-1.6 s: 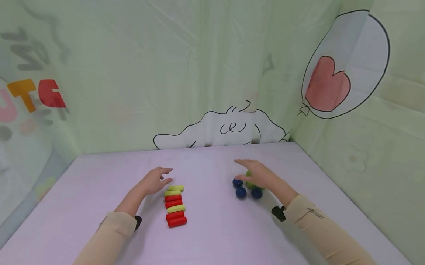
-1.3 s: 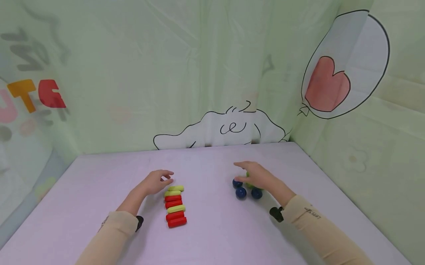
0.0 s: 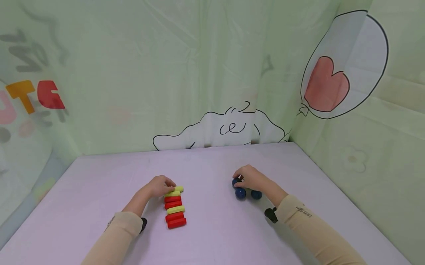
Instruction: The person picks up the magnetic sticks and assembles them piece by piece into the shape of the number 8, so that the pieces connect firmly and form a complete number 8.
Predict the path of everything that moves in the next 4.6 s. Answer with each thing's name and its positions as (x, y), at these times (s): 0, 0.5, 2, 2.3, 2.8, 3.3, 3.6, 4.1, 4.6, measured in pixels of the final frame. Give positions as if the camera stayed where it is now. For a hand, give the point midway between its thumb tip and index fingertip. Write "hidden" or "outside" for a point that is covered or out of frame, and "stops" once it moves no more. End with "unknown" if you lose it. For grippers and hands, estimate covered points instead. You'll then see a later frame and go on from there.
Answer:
yellow-green magnetic stick: (177, 188) (177, 188) (183, 184) (185, 183) (187, 184) (190, 187) (193, 190) stops
dark blue magnetic ball: (237, 183) (236, 182) (222, 182) (219, 182) (213, 182) (208, 182) (206, 182) (201, 182) (197, 183)
left hand: (185, 188) (185, 188) (191, 182) (193, 183) (195, 184) (198, 186) (200, 190) (201, 193) (202, 193)
right hand: (243, 182) (242, 181) (230, 179) (227, 179) (221, 179) (217, 178) (215, 178) (210, 178) (206, 178)

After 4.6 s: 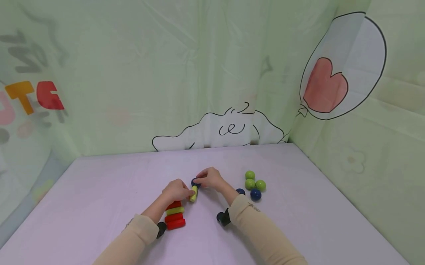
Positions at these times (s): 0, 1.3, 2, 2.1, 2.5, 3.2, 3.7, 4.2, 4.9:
right hand: (205, 179) (203, 179) (208, 181) (208, 182) (207, 188) (199, 202) (191, 216) (187, 220) (189, 223)

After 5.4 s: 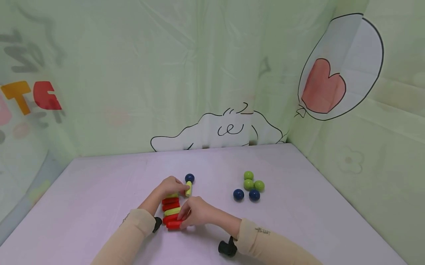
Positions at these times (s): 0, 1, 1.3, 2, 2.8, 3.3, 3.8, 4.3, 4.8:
red magnetic stick: (175, 225) (198, 206) (203, 198) (207, 186) (206, 181) stops
right hand: (189, 223) (211, 205) (216, 196) (219, 185) (219, 180) stops

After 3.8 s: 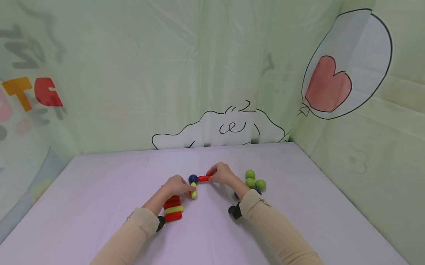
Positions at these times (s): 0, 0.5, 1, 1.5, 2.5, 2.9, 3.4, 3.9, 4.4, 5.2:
right hand: (218, 177) (218, 177) (218, 176) (219, 177) (224, 176) (231, 177) (238, 182) (245, 186) (249, 191) (245, 196)

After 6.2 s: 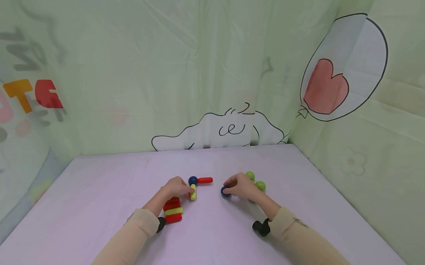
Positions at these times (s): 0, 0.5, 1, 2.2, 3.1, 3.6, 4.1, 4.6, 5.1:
dark blue magnetic ball: (226, 191) (222, 185) (218, 181) stops
right hand: (233, 188) (230, 181) (228, 178) (226, 176) (228, 176) (233, 176) (241, 178) (253, 183) (260, 187)

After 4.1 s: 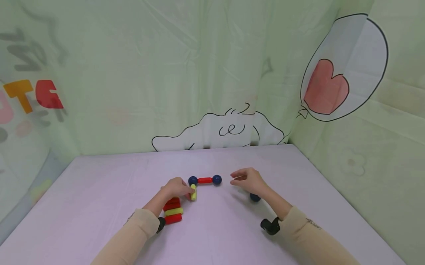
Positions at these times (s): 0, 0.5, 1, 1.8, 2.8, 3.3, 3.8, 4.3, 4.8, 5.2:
dark blue magnetic ball: (255, 197) (255, 197) (255, 197) (252, 199) (234, 204) (223, 205) (212, 205) (202, 205) (195, 204) (195, 203)
right hand: (241, 178) (253, 183) (260, 188) (260, 197) (243, 201) (231, 202) (219, 202) (210, 202) (204, 202) (204, 200)

